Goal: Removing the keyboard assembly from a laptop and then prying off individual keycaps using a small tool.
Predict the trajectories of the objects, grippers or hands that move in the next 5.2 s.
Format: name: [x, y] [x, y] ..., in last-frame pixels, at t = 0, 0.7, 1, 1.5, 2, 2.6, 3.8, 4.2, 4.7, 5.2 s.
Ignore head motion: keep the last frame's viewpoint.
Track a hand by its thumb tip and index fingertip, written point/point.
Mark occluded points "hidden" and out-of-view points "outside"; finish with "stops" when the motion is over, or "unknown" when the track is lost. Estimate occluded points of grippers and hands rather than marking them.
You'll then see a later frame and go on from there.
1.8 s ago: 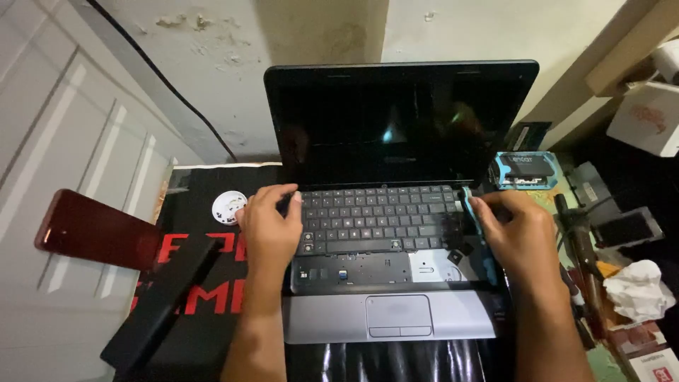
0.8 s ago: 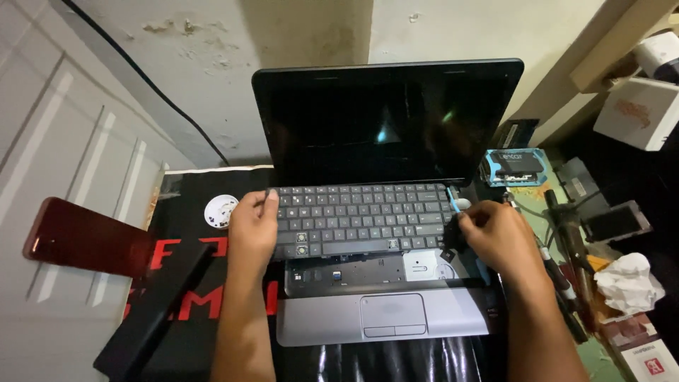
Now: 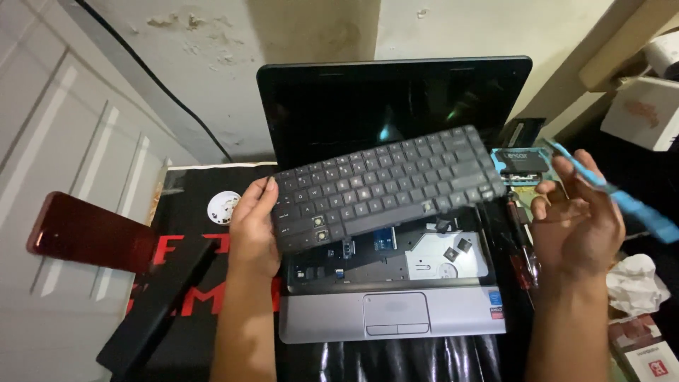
black laptop keyboard: [384, 189] [381, 192] [389, 202] [416, 214] stops
blue toothbrush: [612, 191] [615, 188] [604, 197] [435, 230] [417, 233] [412, 244] [417, 234] [426, 239] stops
left hand: [272, 183]/[282, 181] [272, 182]/[283, 181] [292, 186]/[299, 186] [327, 198]/[332, 195] stops
right hand: [581, 177]/[577, 154] [603, 172]/[596, 160] [588, 177]/[582, 167] [421, 230]/[417, 220] [410, 232]/[405, 228] [405, 243]/[401, 243] [404, 235]/[400, 230] [414, 236]/[411, 238] stops

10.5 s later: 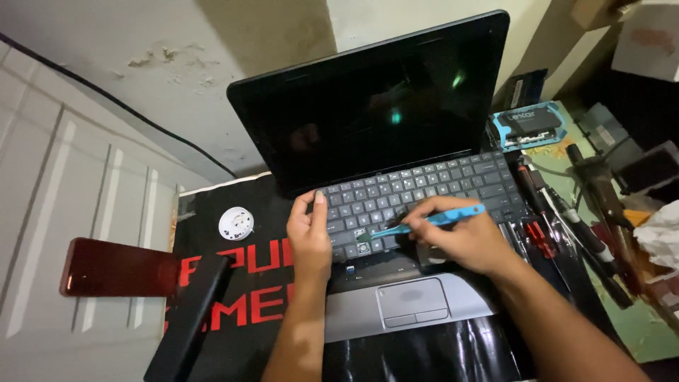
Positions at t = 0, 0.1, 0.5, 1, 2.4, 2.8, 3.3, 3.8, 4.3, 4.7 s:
blue toothbrush: [421, 224] [428, 217] [423, 227] [420, 228] [424, 224] [423, 221] [413, 265] [405, 274] [419, 268] [417, 270]
left hand: [322, 195]/[329, 190] [324, 197]/[330, 191] [323, 193]/[330, 190] [323, 196]/[332, 192] [322, 198]/[329, 193] [321, 198]/[329, 193] [313, 202]/[322, 193] stops
right hand: [407, 228]/[404, 229] [416, 217]/[414, 219] [408, 228]/[407, 231] [406, 229]/[404, 233] [412, 225]/[411, 230] [410, 220]/[408, 228] [398, 268]/[399, 260] [385, 271]/[402, 273] [398, 260]/[418, 269] [400, 264]/[417, 274]

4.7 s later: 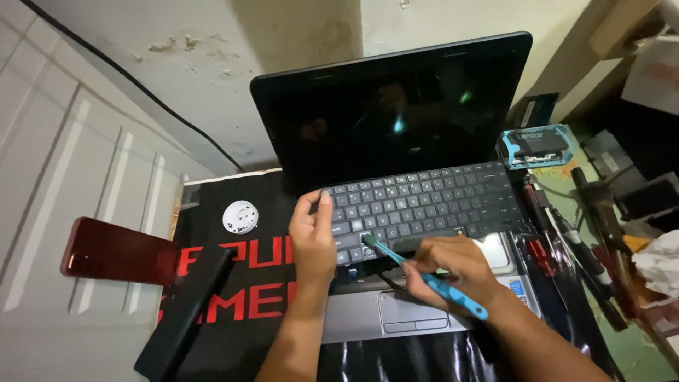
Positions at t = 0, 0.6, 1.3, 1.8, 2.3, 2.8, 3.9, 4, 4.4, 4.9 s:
black laptop keyboard: [421, 212] [420, 213] [419, 213] [418, 213] [422, 215] [405, 192] [424, 210] stops
blue toothbrush: [424, 276] [427, 284] [426, 267] [418, 270] [418, 273] [411, 286] [398, 286] stops
left hand: [325, 199]/[333, 195] [325, 200]/[332, 194] [324, 198]/[332, 194] [324, 199]/[333, 198] [327, 198]/[335, 198] [292, 199]/[300, 197] [334, 210]/[339, 205] [337, 210]/[344, 207] stops
right hand: [407, 269]/[424, 280] [408, 275]/[427, 286] [407, 257]/[424, 268] [401, 265]/[417, 278] [398, 270]/[415, 281] [405, 305]/[397, 300] [385, 256]/[386, 247] [387, 251]/[387, 245] [393, 250]/[390, 240] [400, 248]/[399, 247]

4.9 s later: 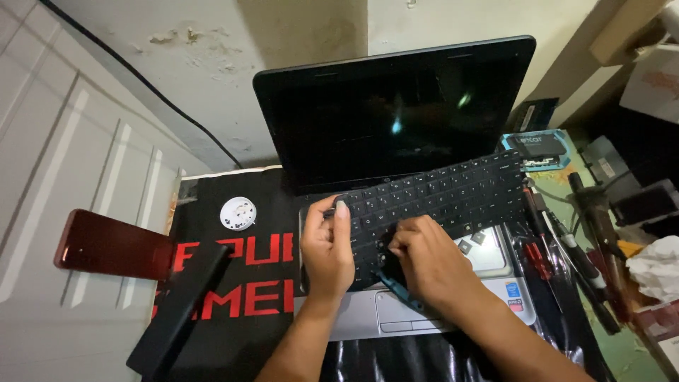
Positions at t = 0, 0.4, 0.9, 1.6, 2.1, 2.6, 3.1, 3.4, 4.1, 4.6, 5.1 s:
black laptop keyboard: [430, 210] [429, 210] [427, 211] [430, 212] [428, 211] [428, 211] [432, 212] [425, 211] [387, 175] [388, 190] [388, 208]
small black keycap: hidden hidden hidden hidden hidden hidden hidden hidden [458, 220] [491, 208] [503, 182]
left hand: [342, 210]/[347, 205] [342, 210]/[347, 205] [341, 211]/[346, 206] [345, 212]/[349, 206] [344, 210]/[349, 206] [343, 209]/[348, 205] [347, 212]/[351, 207] [332, 210]/[340, 202] [262, 197]/[270, 194] [276, 191]/[286, 188] [293, 187]/[302, 187]
right hand: [399, 249]/[398, 247] [389, 248]/[390, 241] [397, 246]/[396, 249] [389, 248]/[388, 245] [386, 250]/[389, 240] [395, 248]/[394, 242] [389, 250]/[388, 243] [435, 228]/[432, 233] [464, 223]/[465, 215] [493, 206]/[500, 208] [505, 186]/[511, 182]

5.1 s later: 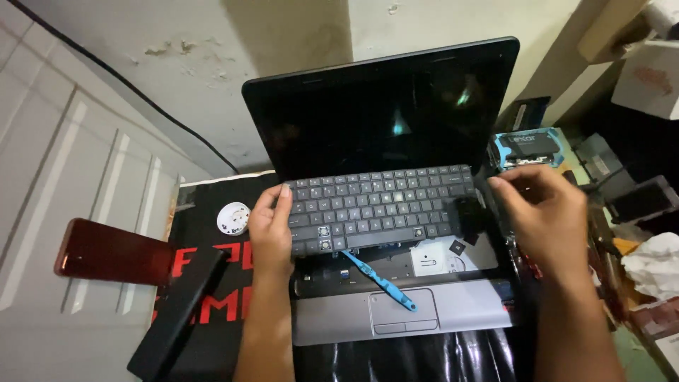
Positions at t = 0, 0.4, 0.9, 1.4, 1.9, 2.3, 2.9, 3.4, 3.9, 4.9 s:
blue toothbrush: [377, 279] [377, 279] [377, 279] [377, 279] [360, 279] [385, 284] [402, 215] [400, 222] [403, 212] [399, 222]
small black keycap: [491, 180] [431, 204] [380, 237] [373, 227] [317, 196] [316, 196] [353, 202] stops
left hand: [285, 191]/[294, 190] [287, 188]/[293, 188] [302, 196]/[301, 192] [366, 228]/[365, 224] [309, 195]/[314, 199] [309, 194]/[314, 195] [350, 205]/[355, 201] [344, 202]/[353, 204] [349, 208]/[357, 205] [346, 205]/[351, 202]
right hand: [493, 185]/[499, 180] [432, 213]/[436, 197] [387, 245]/[387, 227] [384, 240]/[387, 210] [363, 279]/[367, 271] [377, 289]/[377, 282] [395, 215]/[388, 199] [398, 236]/[388, 213] [403, 218]/[393, 209] [398, 235]/[387, 214]

